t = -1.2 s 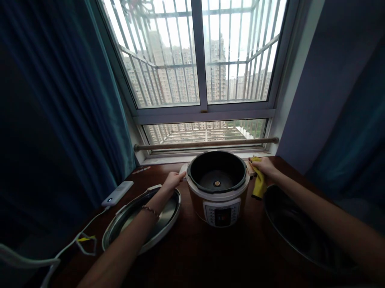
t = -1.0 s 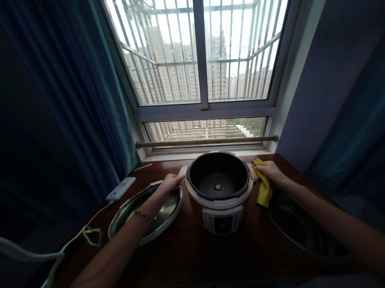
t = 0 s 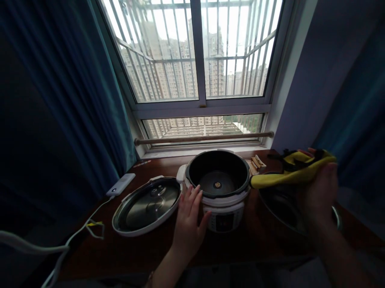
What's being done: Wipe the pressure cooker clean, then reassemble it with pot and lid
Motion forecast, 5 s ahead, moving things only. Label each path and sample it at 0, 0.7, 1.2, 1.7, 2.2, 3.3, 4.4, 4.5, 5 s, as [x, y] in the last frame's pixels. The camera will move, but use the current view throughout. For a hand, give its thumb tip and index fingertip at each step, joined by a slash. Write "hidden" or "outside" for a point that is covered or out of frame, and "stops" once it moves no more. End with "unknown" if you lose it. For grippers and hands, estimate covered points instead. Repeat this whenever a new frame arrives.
yellow cleaning cloth: [255, 186] [238, 194] [235, 199] [232, 204] [229, 209] [224, 163] [239, 185] [242, 189] [240, 191]
left hand: [206, 209]/[203, 191] [211, 203]/[210, 189] stops

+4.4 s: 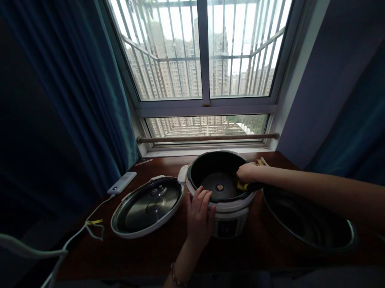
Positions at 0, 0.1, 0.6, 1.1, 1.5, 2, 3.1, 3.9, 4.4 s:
yellow cleaning cloth: [243, 189] [246, 193] [244, 195] [228, 172] [221, 170] [239, 192] [202, 196] [199, 196] [202, 179]
left hand: [211, 207]/[213, 194] [211, 207]/[213, 194] [211, 207]/[212, 194] [211, 207]/[212, 194] [211, 207]/[212, 194] [211, 207]/[212, 194] [219, 214]/[215, 195] [221, 205]/[224, 197] [200, 178]/[202, 179]

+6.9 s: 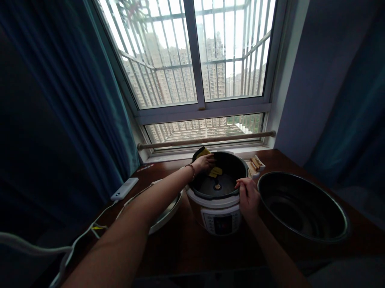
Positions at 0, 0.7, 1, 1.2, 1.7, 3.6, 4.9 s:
yellow cleaning cloth: [209, 163] [203, 178] [208, 190] [214, 192] [200, 187] [212, 169] hidden
left hand: [208, 168]/[213, 172] [205, 182]/[206, 180] [215, 187]/[216, 183] [209, 197]/[215, 199] [198, 185]/[202, 188] [198, 161]/[197, 162] [198, 160]/[197, 164]
right hand: [242, 186]/[237, 184] [242, 186]/[237, 185] [242, 186]/[237, 184] [242, 185]/[237, 185] [242, 185]/[237, 184] [205, 159]/[206, 157] unknown

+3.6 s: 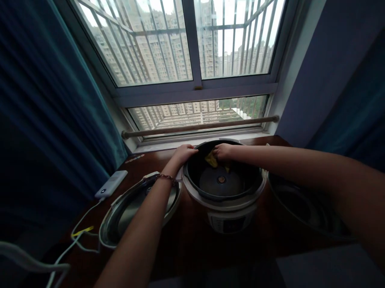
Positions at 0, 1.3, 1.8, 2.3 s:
yellow cleaning cloth: [215, 160] hidden hidden [234, 182]

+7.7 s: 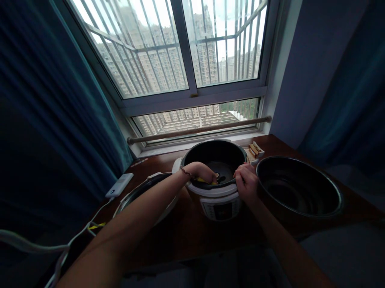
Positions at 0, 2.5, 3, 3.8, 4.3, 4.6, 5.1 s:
yellow cleaning cloth: hidden [226, 181] [209, 148] [226, 177] [208, 179] [229, 177] [198, 154]
right hand: [237, 174]/[236, 180] [229, 183]/[231, 181] [214, 154]/[216, 154] [230, 177]/[234, 177] [215, 185]/[218, 188] [235, 176]/[236, 175] [206, 151]/[208, 153]

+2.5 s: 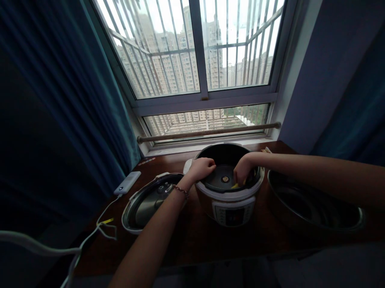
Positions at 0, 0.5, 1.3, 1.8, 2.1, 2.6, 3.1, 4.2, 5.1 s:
yellow cleaning cloth: [238, 185] [220, 151] [238, 181] [222, 182] [241, 182] [209, 156] [234, 158] [224, 175] [203, 174]
left hand: [215, 165]/[214, 168] [203, 160]/[201, 159] [200, 155]/[200, 157] [199, 154]/[201, 160] [199, 155]/[201, 160] [199, 155]/[201, 159] [200, 155]/[201, 157] [230, 196]/[230, 180] [209, 181]/[211, 180]
right hand: [241, 187]/[243, 186] [225, 157]/[227, 157] [243, 182]/[247, 181] [229, 188]/[232, 191] [248, 180]/[248, 179] [217, 154]/[219, 156] [238, 160]/[241, 156] [229, 196]/[227, 194] [252, 186]/[245, 183]

